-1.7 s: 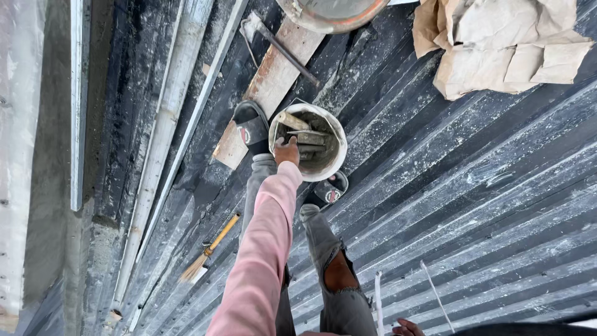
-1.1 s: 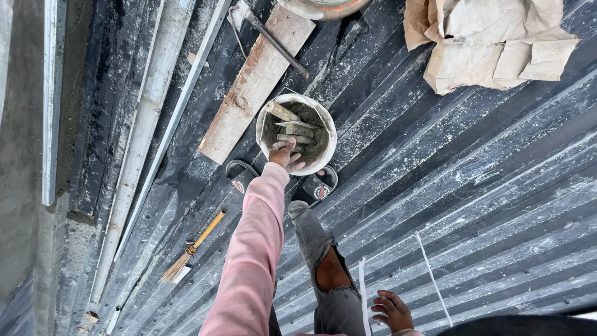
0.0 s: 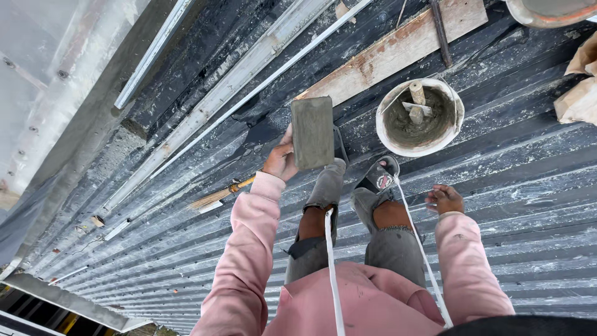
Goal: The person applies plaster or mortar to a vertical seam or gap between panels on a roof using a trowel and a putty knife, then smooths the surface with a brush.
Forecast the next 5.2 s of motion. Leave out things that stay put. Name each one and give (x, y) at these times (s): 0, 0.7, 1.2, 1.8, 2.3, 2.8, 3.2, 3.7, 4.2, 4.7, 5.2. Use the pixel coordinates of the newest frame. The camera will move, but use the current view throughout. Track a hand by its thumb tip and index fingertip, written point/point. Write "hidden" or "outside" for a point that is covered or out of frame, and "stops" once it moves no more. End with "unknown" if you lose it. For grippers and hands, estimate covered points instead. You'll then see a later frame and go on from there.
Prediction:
dark rectangular sponge float: (312, 133) (410, 167) (427, 174) hidden hidden (414, 155) stops
rectangular steel finishing trowel: (417, 110) (417, 110) (417, 110) (428, 149) (458, 163) (398, 124) (376, 114) (328, 77) (342, 89) (416, 147) (409, 152)
pointed trowel with wooden handle: (418, 94) (418, 94) (418, 94) (418, 94) (418, 94) (418, 94) (418, 94) (418, 94) (440, 144) (459, 188) (409, 170)
left hand: (296, 149)/(303, 117) (419, 170)/(416, 146) (449, 155)/(448, 151) (396, 112)/(396, 109) (384, 101)/(386, 100) (378, 110)/(379, 124) (365, 107)/(373, 111) (336, 71)/(345, 74) (363, 90)/(367, 94) (429, 147)/(430, 151) (427, 155)/(426, 159)
right hand: (433, 187)/(431, 183) (432, 183)/(426, 162) (422, 176)/(448, 180) (438, 149)/(433, 156) (440, 191)/(434, 194) (396, 159)/(390, 163) (382, 154)/(371, 156) (414, 151)/(412, 150) (442, 142)/(434, 144) (437, 194)/(445, 195) (394, 177)/(404, 178)

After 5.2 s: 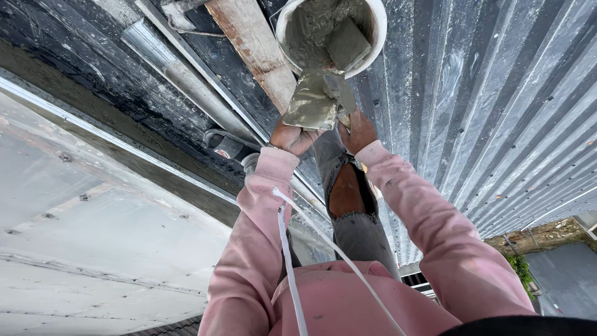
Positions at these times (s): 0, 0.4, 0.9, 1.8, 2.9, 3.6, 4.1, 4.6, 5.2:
rectangular steel finishing trowel: (312, 100) (306, 91) (306, 87) (287, 86) (251, 72) (276, 67) (259, 59) stops
pointed trowel with wooden handle: (342, 101) (353, 122) (357, 77) (326, 99) (323, 70) (318, 77) (309, 66) (306, 70) (300, 57)
left hand: (303, 107)/(314, 101) (297, 96)/(305, 92) (292, 101)/(299, 95) (277, 100)/(283, 94) (257, 79)/(262, 66) (271, 70)/(280, 60) (251, 67)/(262, 58) (252, 64)/(267, 57) (252, 60)/(272, 55)
right hand: (341, 128)/(350, 114) (356, 146)/(365, 128) (357, 100)/(361, 80) (325, 117)/(333, 98) (316, 89)/(322, 79) (315, 99)/(320, 74) (300, 77)/(300, 71) (301, 80)/(308, 72) (297, 66)/(302, 55)

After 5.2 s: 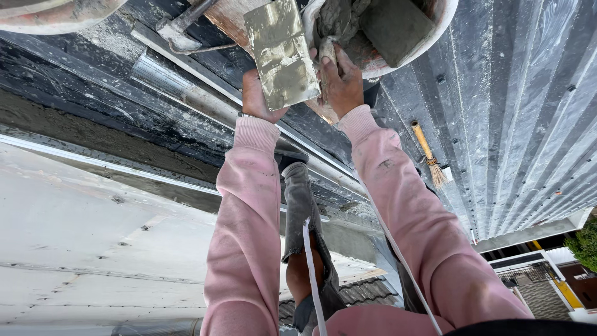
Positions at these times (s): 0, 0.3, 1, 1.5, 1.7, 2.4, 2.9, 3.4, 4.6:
rectangular steel finishing trowel: (281, 53) (275, 49) (360, 115) (360, 127) (357, 115) (199, 186) (145, 272) (79, 307) (80, 163)
pointed trowel with wooden handle: (329, 39) (343, 48) (418, 145) (427, 63) (426, 65) (342, 51) (350, 50) (350, 50) hidden
left hand: (269, 59)/(293, 46) (262, 59)/(288, 38) (341, 115)/(361, 107) (339, 132)/(365, 116) (329, 129)/(349, 113) (197, 207)/(201, 176) (143, 293)/(132, 252) (58, 330)/(53, 300) (122, 257)/(118, 247)
right hand: (325, 55)/(330, 38) (361, 57)/(343, 58) (397, 157)/(396, 133) (387, 98)/(407, 80) (401, 87)/(418, 69) (364, 78)/(356, 56) (240, 220)/(230, 196) (69, 296)/(60, 265) (87, 170)/(80, 158)

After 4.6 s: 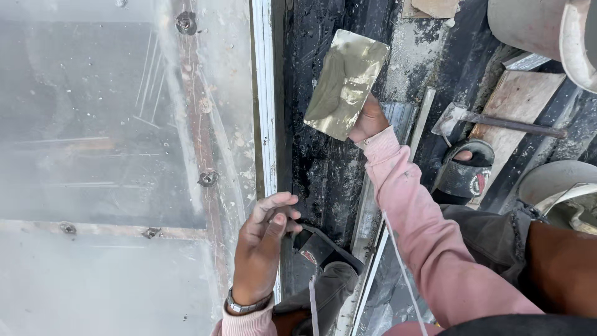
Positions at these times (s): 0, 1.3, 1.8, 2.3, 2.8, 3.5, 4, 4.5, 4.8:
rectangular steel finishing trowel: (346, 84) (281, 78) (278, 115) (236, 143) (216, 89) (261, 105) (294, 38) (290, 98) (297, 151)
left hand: (281, 219)/(288, 201) (254, 243)/(261, 223) (229, 235)/(233, 215) (211, 241)/(215, 222) (199, 249)/(202, 230) (229, 220)/(234, 200) (241, 215)/(246, 195) (237, 225)/(242, 197) (241, 215)/(247, 187)
right hand: (354, 97)/(341, 79) (291, 80)/(282, 62) (288, 118)/(275, 101) (241, 136)/(232, 121) (221, 87)/(212, 77) (270, 101)/(267, 83) (306, 20)/(300, 14) (299, 108)/(291, 85) (305, 155)/(298, 135)

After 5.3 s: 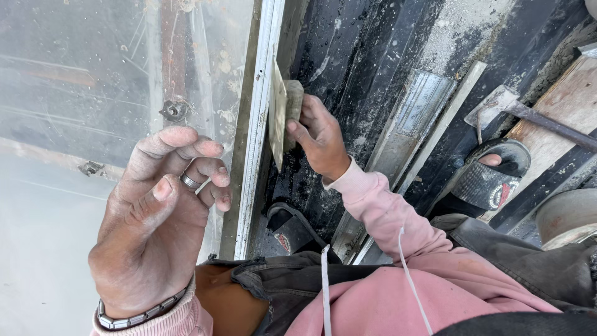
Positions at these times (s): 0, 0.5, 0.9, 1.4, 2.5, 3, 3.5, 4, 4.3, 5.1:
rectangular steel finishing trowel: (281, 114) (317, 41) (305, 131) (299, 42) (281, 53) (292, 36) outside outside outside outside
left hand: (162, 184)/(186, 128) (147, 202)/(168, 153) (183, 160)/(202, 122) (179, 159)/(190, 119) (155, 165)/(168, 132) (163, 163)/(171, 132) (148, 181)/(156, 142) (168, 181)/(177, 141) (148, 189)/(153, 138) (151, 161)/(158, 125)
right hand: (292, 115)/(294, 88) (330, 30)/(327, 11) (320, 137)/(306, 106) (299, 40)/(302, 25) (285, 55)/(285, 37) (299, 37)/(298, 21) outside outside outside outside

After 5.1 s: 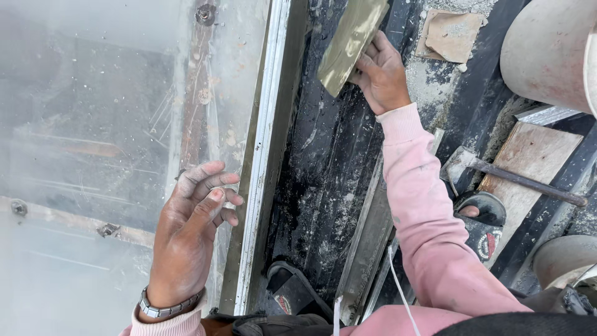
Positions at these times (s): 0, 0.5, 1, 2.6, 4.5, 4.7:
rectangular steel finishing trowel: (352, 43) (294, 10) (288, 78) (276, 49) (292, 82) (259, 178)
left hand: (216, 190)/(221, 166) (216, 172)/(219, 151) (218, 168)/(208, 150) (213, 170)/(198, 143) (206, 152)/(211, 143) (198, 156)/(202, 146)
right hand: (356, 57)/(358, 27) outside (294, 84)/(286, 78) (284, 52)/(276, 39) (304, 80)/(301, 75) (272, 186)/(267, 168)

